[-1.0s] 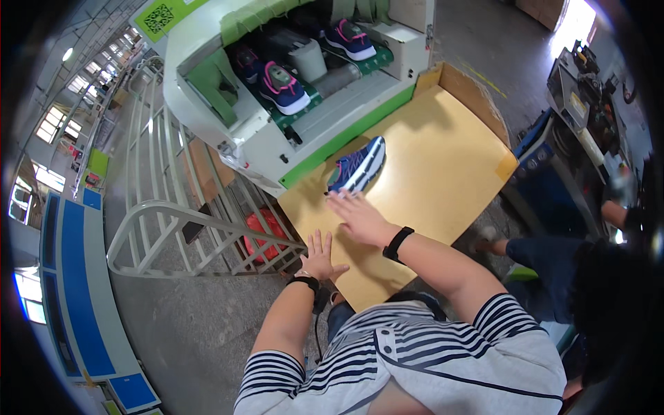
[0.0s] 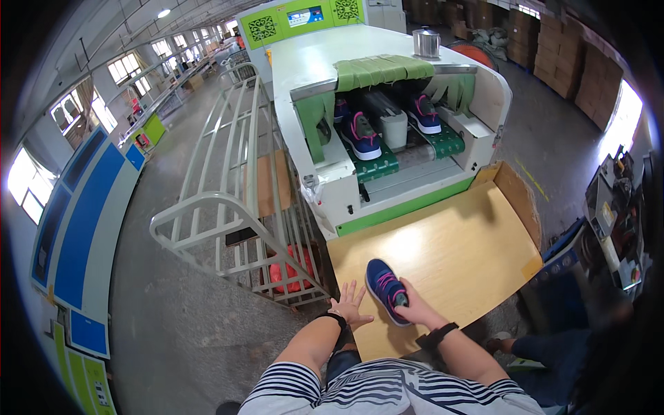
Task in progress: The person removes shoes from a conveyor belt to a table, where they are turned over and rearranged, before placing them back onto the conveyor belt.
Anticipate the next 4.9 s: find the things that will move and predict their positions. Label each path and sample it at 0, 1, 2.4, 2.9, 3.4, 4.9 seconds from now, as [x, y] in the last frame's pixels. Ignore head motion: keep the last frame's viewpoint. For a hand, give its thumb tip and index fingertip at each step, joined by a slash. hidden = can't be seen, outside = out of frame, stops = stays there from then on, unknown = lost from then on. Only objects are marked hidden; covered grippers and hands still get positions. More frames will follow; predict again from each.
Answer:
navy sneaker with pink laces: [389, 292] [384, 291] [392, 286] [393, 180] [372, 137] [372, 137]
navy sneaker with pink laces: hidden hidden [416, 270] [449, 157] [424, 115] [424, 115]
right hand: [396, 309]/[402, 277] [387, 318]/[379, 301] [415, 292]/[431, 271] [460, 172]/[467, 161] [430, 216]/[445, 193] [424, 344]/[432, 318]

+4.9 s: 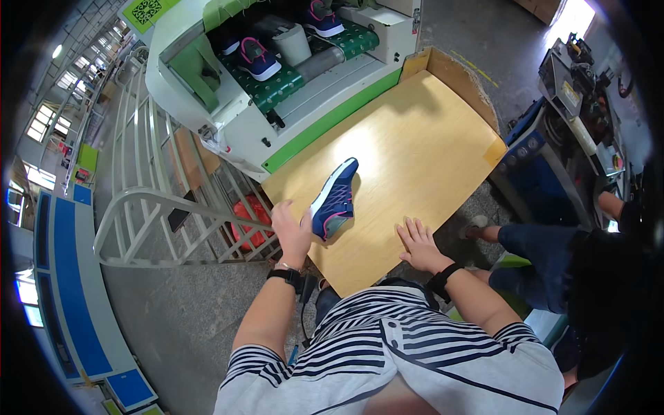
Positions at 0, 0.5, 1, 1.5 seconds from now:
navy sneaker with pink laces: [334, 199] [341, 204] [368, 223] [401, 222]
left hand: [309, 216]/[293, 204] [360, 215]/[347, 194] [343, 258]/[322, 217] [345, 258]/[323, 216]
right hand: [400, 257]/[399, 226] [403, 256]/[403, 226] [371, 244]/[380, 210] [408, 243]/[410, 209]

